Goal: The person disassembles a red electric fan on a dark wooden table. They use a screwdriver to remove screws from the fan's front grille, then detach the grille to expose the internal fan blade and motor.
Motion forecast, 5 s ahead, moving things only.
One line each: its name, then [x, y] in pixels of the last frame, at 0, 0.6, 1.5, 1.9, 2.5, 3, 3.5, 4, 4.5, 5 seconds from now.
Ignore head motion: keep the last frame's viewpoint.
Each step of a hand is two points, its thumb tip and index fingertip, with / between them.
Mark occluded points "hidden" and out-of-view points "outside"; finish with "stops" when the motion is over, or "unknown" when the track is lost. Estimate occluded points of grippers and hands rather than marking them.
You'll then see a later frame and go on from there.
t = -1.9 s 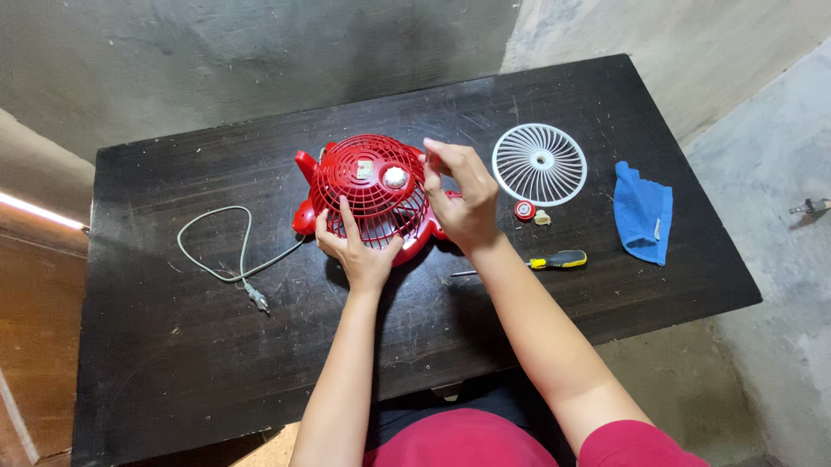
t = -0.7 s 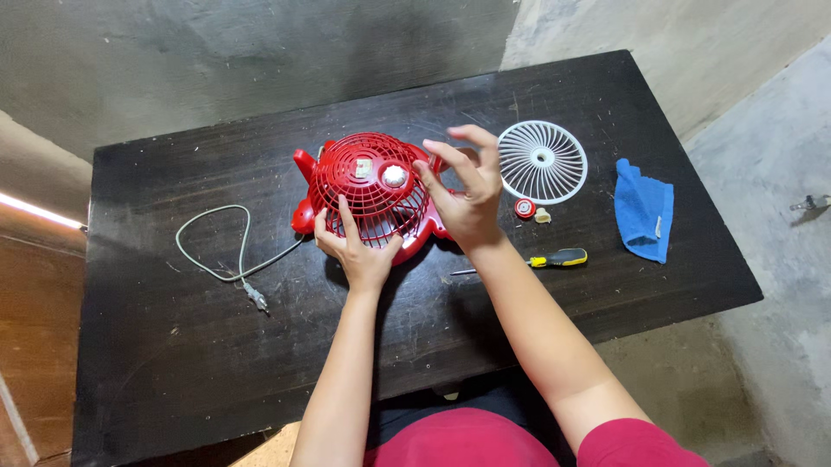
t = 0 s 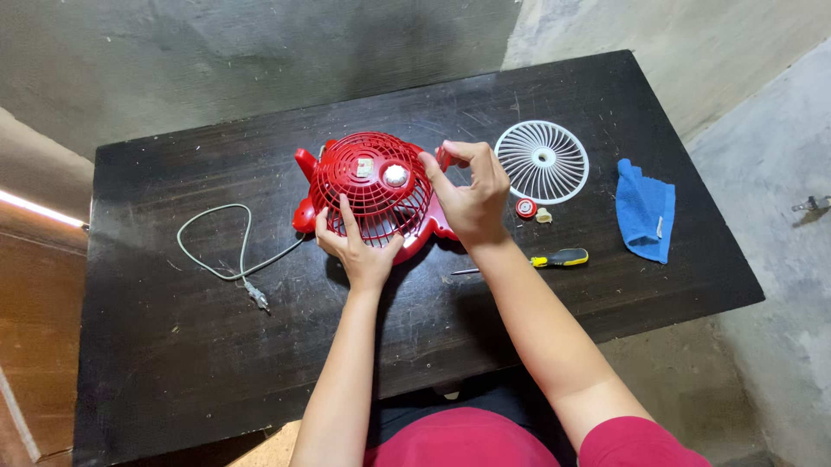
red electric fan: [374, 192] [373, 191] [368, 194] [365, 191] [364, 193] [361, 197] [367, 179] [362, 178] [362, 178] [356, 184]
thin red-handled screwdriver: [439, 166] [431, 169] [496, 160] [515, 197] [506, 196] [486, 191] stops
yellow and black screwdriver: [531, 262] [531, 262] [531, 262] [531, 262] [531, 262] [531, 262] [531, 262] [529, 252] [523, 190] [551, 195]
left hand: [398, 236]/[341, 196] [398, 236]/[341, 197] [382, 238]/[329, 194] [378, 238]/[335, 199] [480, 244]/[473, 209] [469, 239]/[464, 213] [442, 253]/[444, 234] [474, 264]/[465, 266] [456, 236]/[454, 233] [443, 240]/[429, 227]
right hand: [423, 153]/[447, 146] [425, 162]/[431, 142] [511, 136]/[542, 108] [565, 180]/[581, 175] [521, 215]/[536, 221] [493, 226]/[506, 223] [483, 237]/[494, 227] [479, 263]/[479, 257] [531, 195]/[573, 173] [557, 188]/[563, 184]

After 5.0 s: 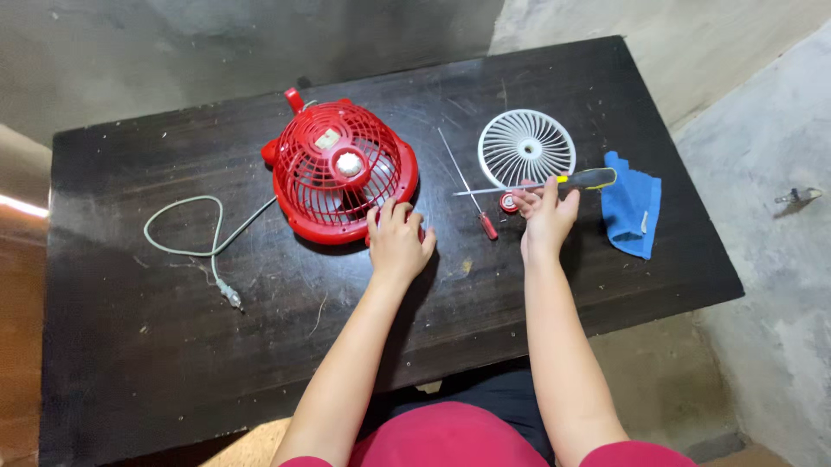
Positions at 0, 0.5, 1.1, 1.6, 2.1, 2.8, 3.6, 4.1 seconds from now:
red electric fan: [341, 170] [352, 168] [345, 170] [377, 172] [395, 198] [382, 180] stops
yellow and black screwdriver: [545, 184] [533, 191] [421, 159] [446, 211] [475, 192] [463, 192] [394, 231] [353, 208]
left hand: [433, 230]/[419, 217] [392, 266]/[388, 259] [355, 188]/[287, 178] [361, 189]/[315, 142] [354, 198]/[338, 161] [309, 204]/[304, 220] [316, 201]/[305, 210] [318, 199]/[306, 210]
right hand: [552, 177]/[558, 173] [540, 172]/[532, 175] [426, 136]/[408, 142] [455, 192]/[438, 194] [477, 189]/[468, 180] [467, 185]/[463, 176] [385, 237]/[393, 228] [358, 225]/[364, 167]

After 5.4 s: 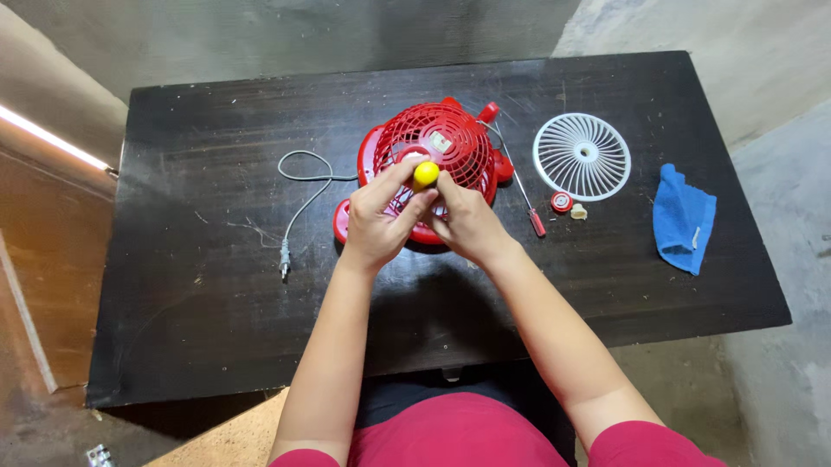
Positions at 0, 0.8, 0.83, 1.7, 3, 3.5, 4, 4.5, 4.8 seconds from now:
left hand: [432, 193]/[420, 157] [447, 184]/[424, 164] [445, 181]/[423, 165] [440, 202]/[405, 147] [440, 206]/[411, 144] [431, 199]/[420, 166] [432, 203]/[427, 163] [435, 211]/[433, 172] [429, 201]/[425, 170]
right hand: [426, 209]/[433, 183] [436, 192]/[460, 158] [430, 192]/[454, 161] [426, 182]/[435, 162] [426, 192]/[434, 170] [446, 184]/[442, 151] [444, 188]/[439, 165] [413, 193]/[442, 164] [434, 187]/[441, 167]

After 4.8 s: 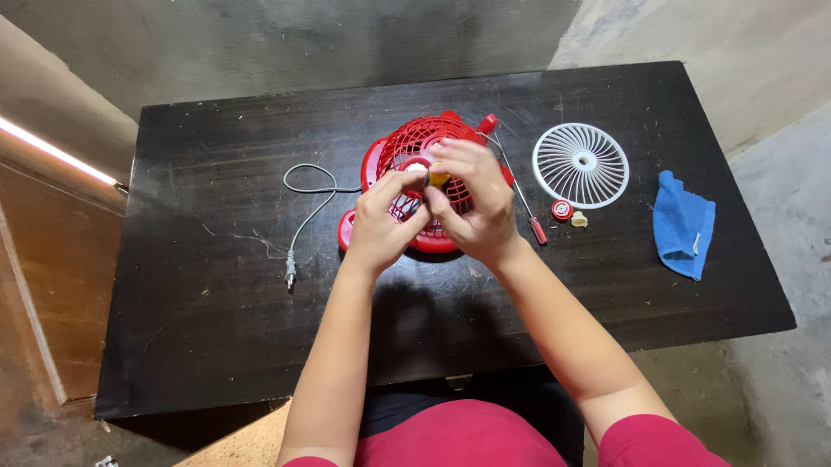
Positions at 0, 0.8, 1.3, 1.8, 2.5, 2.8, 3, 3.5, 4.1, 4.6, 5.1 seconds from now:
red electric fan: [430, 183] [430, 183] [430, 183] [430, 183] [428, 180] [428, 179] [427, 178] [435, 175] [435, 175] [435, 175] [460, 173]
yellow and black screwdriver: [432, 189] [431, 189] [428, 193] [433, 193] [443, 187] [458, 184] [467, 185] [544, 210] [616, 234] [619, 240] [597, 222]
left hand: [429, 205]/[425, 175] [434, 212]/[428, 180] [434, 208]/[421, 186] [430, 224]/[421, 188] [414, 246]/[385, 186] [417, 238]/[405, 220] [414, 231]/[409, 227] [449, 238]/[446, 231] [530, 232]/[528, 226] [535, 242]/[524, 223] [461, 250]/[448, 236]
right hand: [434, 191]/[440, 172] [425, 197]/[446, 163] [422, 203]/[437, 162] [433, 193]/[448, 154] [440, 181]/[469, 140] [465, 173]/[500, 130] [479, 172]/[519, 133] [581, 197]/[629, 188] [666, 235]/[700, 243] [669, 241]/[701, 248] [636, 212]/[688, 209]

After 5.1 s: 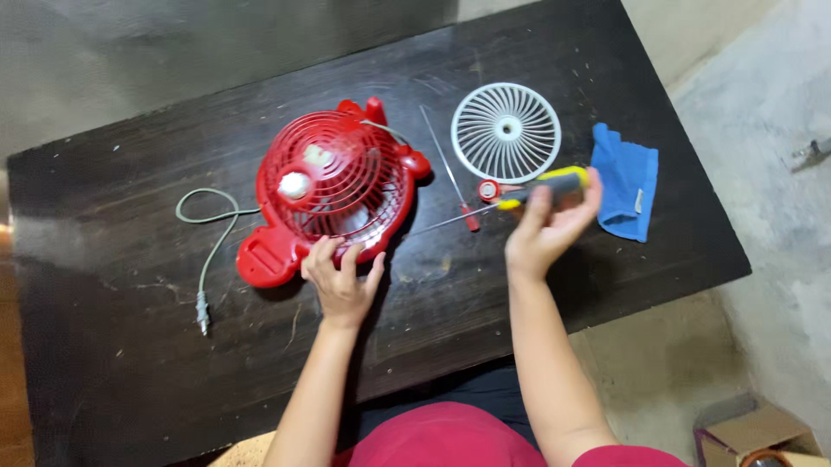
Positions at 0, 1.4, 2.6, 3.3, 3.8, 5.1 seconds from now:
red electric fan: [334, 188] [301, 192] [303, 199] stops
yellow and black screwdriver: [504, 204] [374, 231] [360, 223] [358, 217] [370, 224] [371, 215]
left hand: [378, 256]/[358, 245] [361, 260]/[353, 250] stops
right hand: [542, 185]/[591, 176] [373, 249]/[399, 212] [357, 211]/[368, 193] [375, 202]/[365, 182] [408, 190]/[371, 192] [367, 206]/[387, 176]

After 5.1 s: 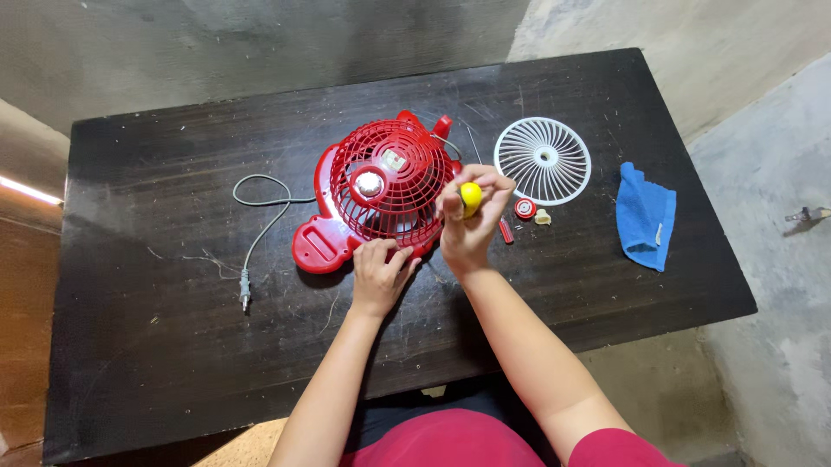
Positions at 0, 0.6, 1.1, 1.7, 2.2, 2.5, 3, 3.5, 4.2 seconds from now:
yellow and black screwdriver: [457, 209] [449, 207] [450, 206] [451, 204] [440, 203] [446, 208] [448, 210] [456, 208] [460, 207]
right hand: [461, 198]/[473, 178] [491, 195]/[462, 167] [452, 182]/[465, 168] [490, 199]/[472, 155] [425, 201]/[459, 163] [428, 203]/[458, 179] [433, 209]/[461, 186] [446, 210]/[472, 189] [440, 206]/[483, 178]

